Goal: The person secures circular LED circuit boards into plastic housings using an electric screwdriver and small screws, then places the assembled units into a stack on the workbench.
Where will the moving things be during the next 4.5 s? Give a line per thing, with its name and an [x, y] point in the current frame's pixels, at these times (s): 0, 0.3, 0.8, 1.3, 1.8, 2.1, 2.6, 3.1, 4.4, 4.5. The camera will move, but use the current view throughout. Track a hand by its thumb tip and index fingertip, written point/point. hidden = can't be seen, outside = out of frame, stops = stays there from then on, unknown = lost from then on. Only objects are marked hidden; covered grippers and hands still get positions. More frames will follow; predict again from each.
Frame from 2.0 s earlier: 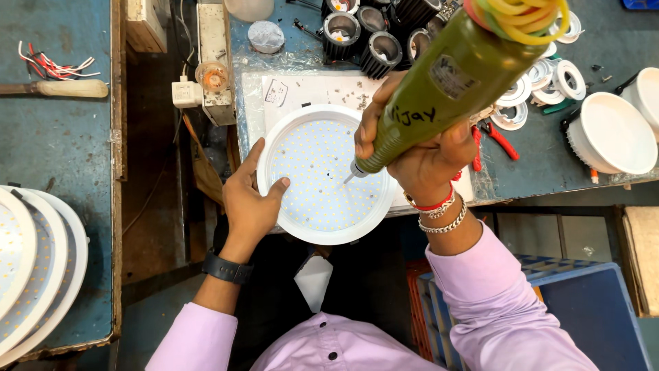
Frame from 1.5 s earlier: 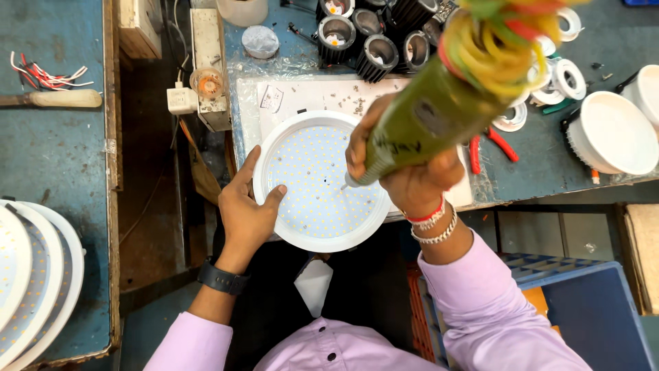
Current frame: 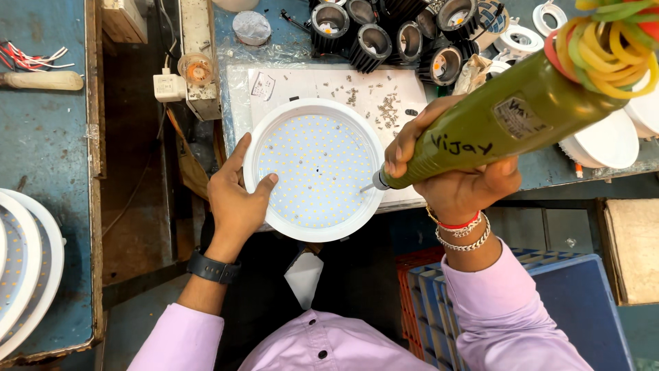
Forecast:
green electric screwdriver: [494, 122] [498, 123] [483, 135] [445, 7] [421, 7] [431, 8] outside [281, 8] [386, 130] [376, 135]
left hand: [276, 179]/[245, 135] [275, 179]/[245, 136] [275, 177]/[246, 135] [277, 178]/[247, 136] [275, 177]/[249, 137] [275, 174]/[245, 135] [272, 176]/[247, 135] [272, 175]/[248, 135] [249, 152]/[252, 135] [250, 151]/[250, 135]
right hand: [515, 161]/[427, 127] [520, 165]/[431, 129] [507, 168]/[424, 136] [508, 15]/[416, 8] [481, 12]/[395, 5] [489, 15]/[402, 21] [423, 7]/[332, 12] [329, 18]/[254, 26] [413, 160]/[317, 149] [409, 160]/[313, 154]

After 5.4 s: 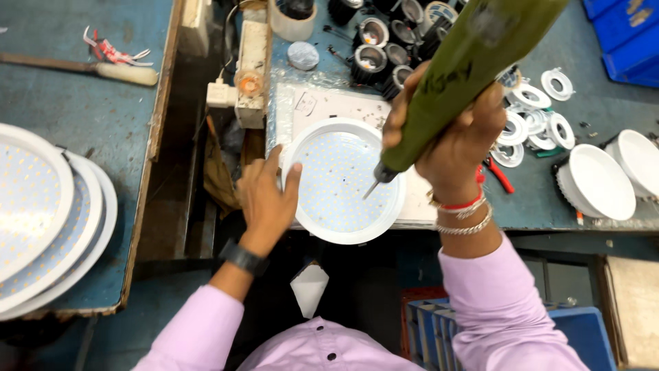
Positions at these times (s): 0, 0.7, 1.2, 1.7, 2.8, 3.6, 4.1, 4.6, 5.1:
green electric screwdriver: [453, 74] [438, 117] [429, 116] [429, 161] [395, 89] [502, 153] [480, 72] [496, 87] [380, 12]
round white LED light housing: [343, 180] [348, 183] [348, 184] [346, 183] [348, 184] [339, 167] [52, 59] [38, 30] outside
left hand: [299, 167]/[281, 145] [348, 250]/[339, 232] [341, 247]/[334, 238] [337, 245]/[334, 240] [338, 243]/[333, 238] [283, 184]/[268, 161] [6, 159]/outside [5, 45]/outside outside
right hand: [506, 99]/[409, 95] [485, 146]/[401, 130] [471, 139]/[389, 128] [454, 187]/[377, 159] [433, 112]/[363, 101] [514, 129]/[500, 129] [469, 65]/[469, 48] [472, 100]/[477, 80] [398, 95]/[420, 80]

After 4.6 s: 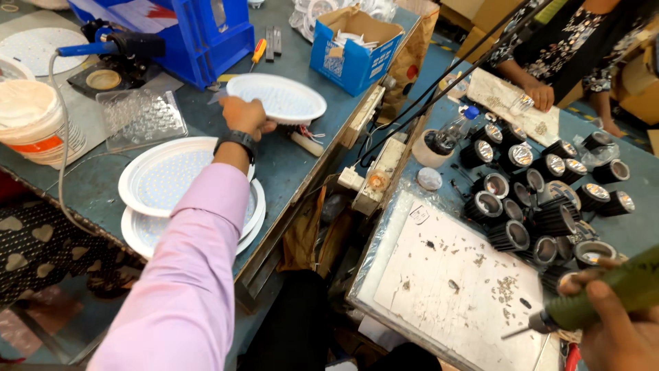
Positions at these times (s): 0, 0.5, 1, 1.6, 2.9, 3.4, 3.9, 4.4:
green electric screwdriver: [623, 291] [496, 181] stops
round white LED light housing: [276, 98] [254, 58] [115, 109] [203, 78] [259, 114] stops
metal file with pale handle: [301, 140] [301, 140] [287, 135] [357, 156] hidden hidden hidden hidden
left hand: [257, 100]/[237, 99] [229, 76]/[231, 76] [50, 173]/[52, 152] [165, 113]/[152, 99] [88, 213]/[87, 200] [104, 196]/[92, 195] [136, 262]/[142, 260] [184, 243]/[189, 243]
right hand: [595, 291]/[604, 276] [525, 253]/[553, 252] [303, 163]/[308, 144] [394, 208]/[380, 209] [258, 273]/[264, 267] [324, 327]/[319, 315] [333, 346]/[330, 336] outside

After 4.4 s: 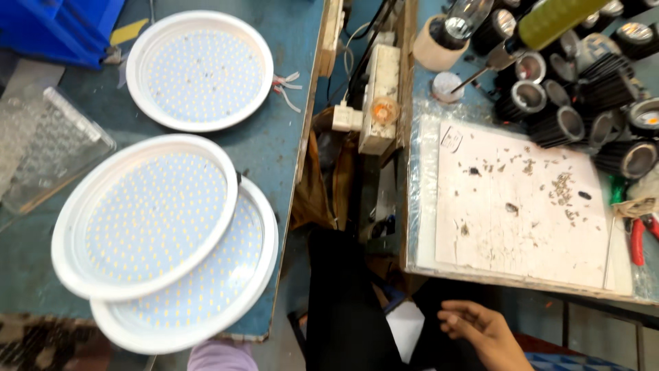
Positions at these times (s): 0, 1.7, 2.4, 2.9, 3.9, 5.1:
round white LED light housing: [145, 216] [145, 216] [488, 278] [492, 255] [479, 253] [468, 247]
left hand: [185, 248]/[190, 245] [135, 214]/[127, 212] [440, 237]/[430, 218] [452, 237]/[443, 232] [453, 227]/[443, 210] [450, 216]/[438, 195]
right hand: [452, 316]/[445, 306] [490, 305]/[480, 286] [547, 266]/[525, 250] [551, 268]/[540, 248] [524, 245]/[512, 230] [517, 232]/[535, 208]

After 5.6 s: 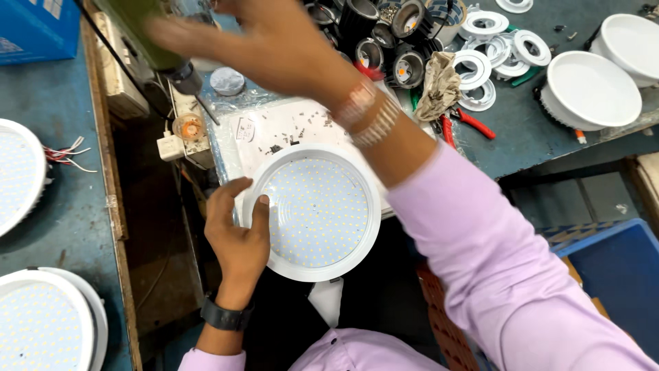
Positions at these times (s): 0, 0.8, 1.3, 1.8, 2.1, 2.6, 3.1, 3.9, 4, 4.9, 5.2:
green electric screwdriver: [144, 26] [570, 40] [517, 39] [400, 49] [349, 57] [353, 37] [364, 43] [366, 47] [366, 48] [356, 49] [356, 50]
small metal screw: hidden hidden hidden hidden [324, 197] [328, 164] [332, 166] [342, 159] stops
left hand: [262, 199]/[249, 182] [384, 153]/[383, 152] [375, 146]/[384, 139] [348, 210]/[337, 205] [335, 200]/[327, 198] [343, 203]/[326, 162] [343, 210]/[327, 165] [343, 208]/[327, 164] [343, 206]/[326, 163] [343, 210]/[313, 168] [337, 214]/[313, 169]
right hand: [181, 43]/[176, 10] [527, 94]/[512, 29] [482, 107]/[466, 57] [478, 68]/[340, 58] [426, 62]/[294, 56] [382, 57]/[315, 48] [387, 61]/[325, 52] [389, 78]/[325, 67] [390, 80]/[326, 65] [381, 76]/[317, 65] [381, 75]/[319, 66]

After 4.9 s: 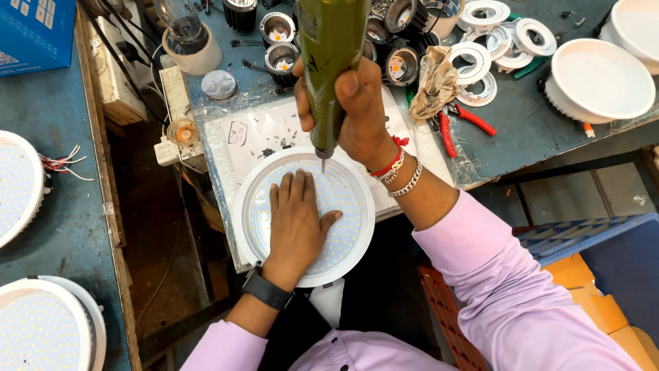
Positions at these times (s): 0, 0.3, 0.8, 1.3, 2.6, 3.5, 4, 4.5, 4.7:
green electric screwdriver: [332, 57] [332, 59] [333, 61] [340, 67] [346, 72] [334, 72] [344, 79] stops
small metal screw: [323, 172] [322, 173] [322, 176] [321, 179] [318, 178] [322, 183] [326, 188] stops
left hand: [340, 214]/[307, 173] [334, 219]/[308, 174] [334, 221]/[314, 173] [334, 221]/[318, 174] [342, 211]/[308, 177] [339, 218]/[315, 179] [335, 225]/[323, 179] stops
right hand: [356, 85]/[298, 73] [357, 84]/[300, 74] [359, 94]/[302, 80] [366, 99]/[308, 80] [371, 104]/[313, 77] [363, 89]/[305, 75] [370, 103]/[314, 90] stops

